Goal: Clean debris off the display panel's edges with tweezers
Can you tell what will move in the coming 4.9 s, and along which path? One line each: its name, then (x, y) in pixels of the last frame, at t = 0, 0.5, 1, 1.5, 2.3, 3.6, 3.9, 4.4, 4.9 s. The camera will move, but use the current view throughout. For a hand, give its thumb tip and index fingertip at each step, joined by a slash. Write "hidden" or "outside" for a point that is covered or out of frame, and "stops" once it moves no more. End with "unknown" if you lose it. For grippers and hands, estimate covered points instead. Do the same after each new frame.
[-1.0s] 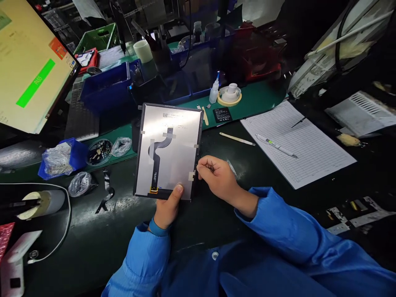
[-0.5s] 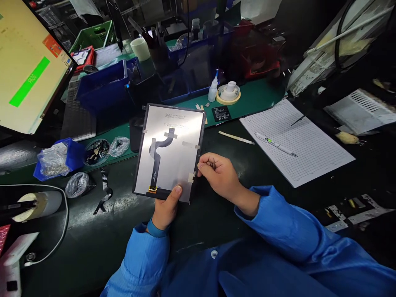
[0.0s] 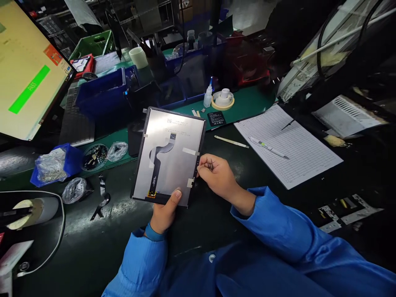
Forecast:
display panel with silver back and flex cable: (168, 157) (159, 156) (164, 156) (163, 157) (157, 162) stops
metal tweezers: (207, 165) (198, 175) (199, 176) (198, 178) (202, 201) stops
left hand: (178, 191)/(176, 182) (171, 187)/(168, 175) (171, 185)/(167, 170) (171, 185)/(165, 169) (179, 184)/(179, 177) stops
right hand: (197, 168)/(199, 172) (188, 176)/(186, 178) (187, 180)/(187, 178) (186, 182)/(184, 178) (184, 177)/(191, 186) (186, 179)/(192, 184) stops

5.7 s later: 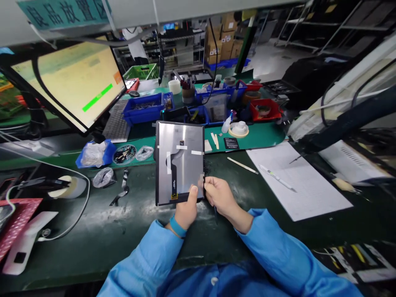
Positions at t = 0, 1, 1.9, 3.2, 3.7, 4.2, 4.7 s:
display panel with silver back and flex cable: (180, 163) (181, 162) (180, 158) (183, 156) (187, 153) (185, 155) (182, 157)

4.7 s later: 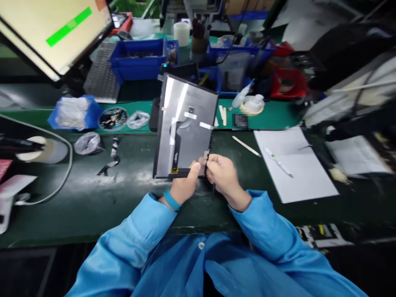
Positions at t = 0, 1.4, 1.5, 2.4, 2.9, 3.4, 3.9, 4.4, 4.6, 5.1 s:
display panel with silver back and flex cable: (185, 128) (183, 127) (184, 127) (184, 129) (184, 123) (176, 129) (185, 130) (182, 131) (183, 131) (178, 126)
metal tweezers: (213, 181) (214, 179) (214, 179) (215, 181) (212, 172) (208, 173) (210, 191) (209, 193) (210, 191) (208, 186)
left hand: (199, 165)/(203, 161) (191, 160)/(188, 148) (192, 161)/(187, 147) (192, 158)/(187, 145) (190, 157)/(186, 145) (187, 154)/(190, 150) (192, 162)/(199, 164) (191, 162)/(199, 160) (192, 161)/(198, 157) (193, 159)/(194, 156)
right hand: (207, 164)/(210, 168) (206, 168)/(200, 165) (207, 166)/(202, 166) (205, 165)/(200, 163) (202, 176)/(197, 162) (200, 162)/(200, 167) (194, 168)/(196, 170) (195, 168)/(196, 169) (198, 167)/(198, 169) (200, 167)/(201, 171)

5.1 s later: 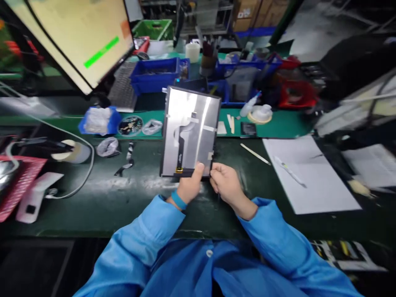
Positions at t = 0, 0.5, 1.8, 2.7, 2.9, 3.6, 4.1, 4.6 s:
metal tweezers: (218, 190) (222, 190) (222, 177) (224, 173) (224, 172) (226, 171) (226, 184) (219, 175)
left hand: (203, 163)/(203, 161) (201, 162)/(198, 152) (199, 160)/(201, 154) (204, 163)/(203, 160) (204, 163)/(203, 161) (201, 161)/(198, 151) (203, 164)/(201, 156) (199, 160)/(199, 154)
right hand: (210, 171)/(210, 176) (213, 172)/(210, 177) (213, 177)/(205, 172) (214, 171)/(215, 175) (216, 172)/(215, 176) (214, 166)/(213, 170) (215, 168)/(219, 177) (208, 178)/(205, 169)

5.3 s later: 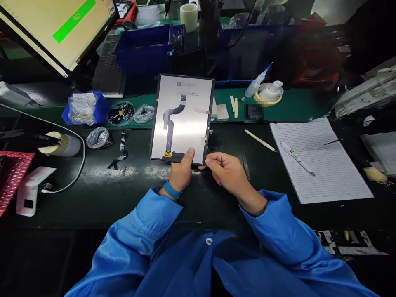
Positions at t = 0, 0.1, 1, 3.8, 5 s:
display panel with silver back and flex cable: (183, 119) (183, 119) (190, 113) (186, 123) (211, 207)
left hand: (192, 148)/(197, 142) (193, 148)/(195, 142) (200, 151)/(202, 148) (200, 153)/(204, 154) (187, 222)/(192, 212)
right hand: (204, 159)/(203, 162) (204, 160)/(203, 162) (207, 159)/(210, 167) (212, 163)/(209, 167) (270, 215)/(259, 212)

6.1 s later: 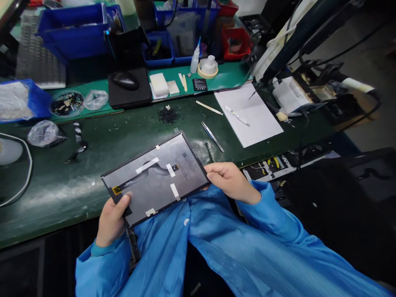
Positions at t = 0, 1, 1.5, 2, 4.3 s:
display panel with silver back and flex cable: (156, 178) (157, 180) (155, 179) (156, 187) (157, 186)
right hand: (204, 178)/(201, 183) (204, 187)/(192, 181) (203, 185)/(194, 180) (202, 182)/(196, 179) (205, 188)/(193, 179)

